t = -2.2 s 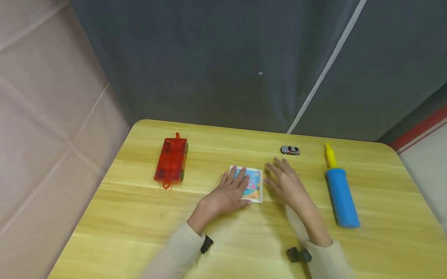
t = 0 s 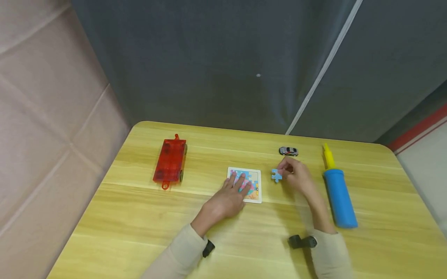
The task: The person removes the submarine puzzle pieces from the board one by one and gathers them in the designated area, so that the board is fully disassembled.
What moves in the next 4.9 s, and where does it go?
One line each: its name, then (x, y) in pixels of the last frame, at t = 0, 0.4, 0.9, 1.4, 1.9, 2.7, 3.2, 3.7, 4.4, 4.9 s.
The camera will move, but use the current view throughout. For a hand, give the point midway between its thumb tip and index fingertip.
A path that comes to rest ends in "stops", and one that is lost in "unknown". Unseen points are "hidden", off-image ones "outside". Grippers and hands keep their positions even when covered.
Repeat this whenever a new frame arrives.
light blue corner puzzle piece: (277, 176) (291, 177) (297, 177) stops
light blue edge puzzle piece: (245, 174) (245, 174) (245, 174) (245, 174) (245, 174) (245, 174) (245, 174) (244, 174) (244, 175) (255, 173)
right hand: (280, 171) (296, 173) (302, 174) (305, 177) (306, 178) (263, 175) (255, 176) (253, 176) (251, 173) (263, 173)

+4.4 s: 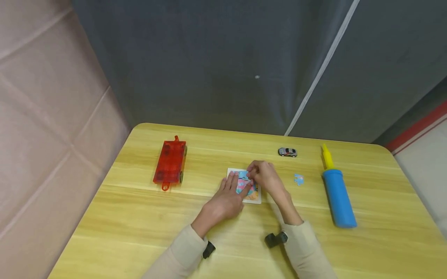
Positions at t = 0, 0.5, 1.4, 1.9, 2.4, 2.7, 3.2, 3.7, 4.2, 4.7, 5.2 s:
light blue edge puzzle piece: (244, 175) (254, 174) (282, 175) stops
right hand: (251, 173) (262, 173) (288, 176) (289, 176) (290, 176) (290, 177) (286, 173) (240, 174) stops

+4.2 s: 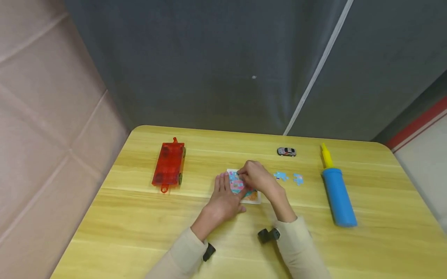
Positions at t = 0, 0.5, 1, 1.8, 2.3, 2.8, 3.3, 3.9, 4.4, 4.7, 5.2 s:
blue and lilac corner puzzle piece: (233, 176) (233, 176) (232, 176) (232, 175) (232, 176) (233, 176) (244, 172) (272, 173) (269, 174) stops
right hand: (239, 177) (237, 176) (239, 175) (237, 174) (237, 173) (236, 173) (246, 169) (274, 170) (271, 171) stops

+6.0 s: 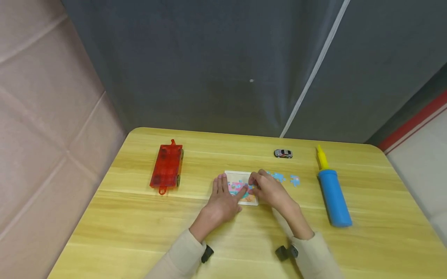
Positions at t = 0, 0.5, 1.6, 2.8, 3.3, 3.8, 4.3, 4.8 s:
pink and blue edge puzzle piece: (250, 188) (250, 188) (250, 187) (291, 192) (296, 193) stops
right hand: (251, 191) (252, 189) (253, 186) (296, 192) (300, 193) stops

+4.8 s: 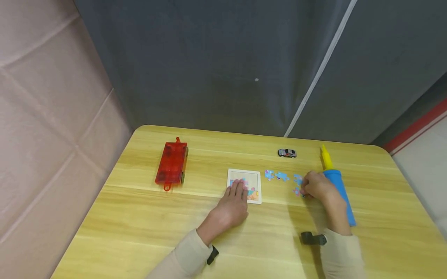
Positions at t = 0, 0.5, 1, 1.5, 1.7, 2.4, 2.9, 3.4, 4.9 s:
pink center puzzle piece: (246, 184) (246, 184) (246, 184) (243, 184) (243, 185) (243, 183) (243, 184) (251, 181) (283, 190)
right hand: (306, 193) (275, 184) (248, 185) (248, 183) (248, 182) (251, 182) (251, 182) (259, 179) (288, 187)

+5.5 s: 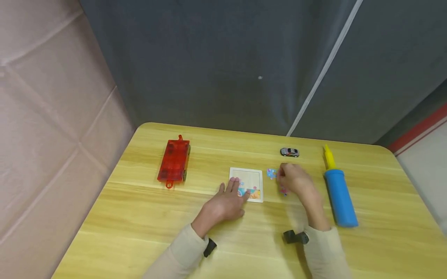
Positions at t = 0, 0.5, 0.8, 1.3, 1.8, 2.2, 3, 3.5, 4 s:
pink and pale blue edge puzzle piece: hidden (237, 183) (237, 183) (237, 183) (241, 178) (260, 178) (272, 184) stops
right hand: (279, 181) (239, 184) (239, 184) (240, 182) (246, 177) (264, 177) (277, 184) (277, 184) (274, 181)

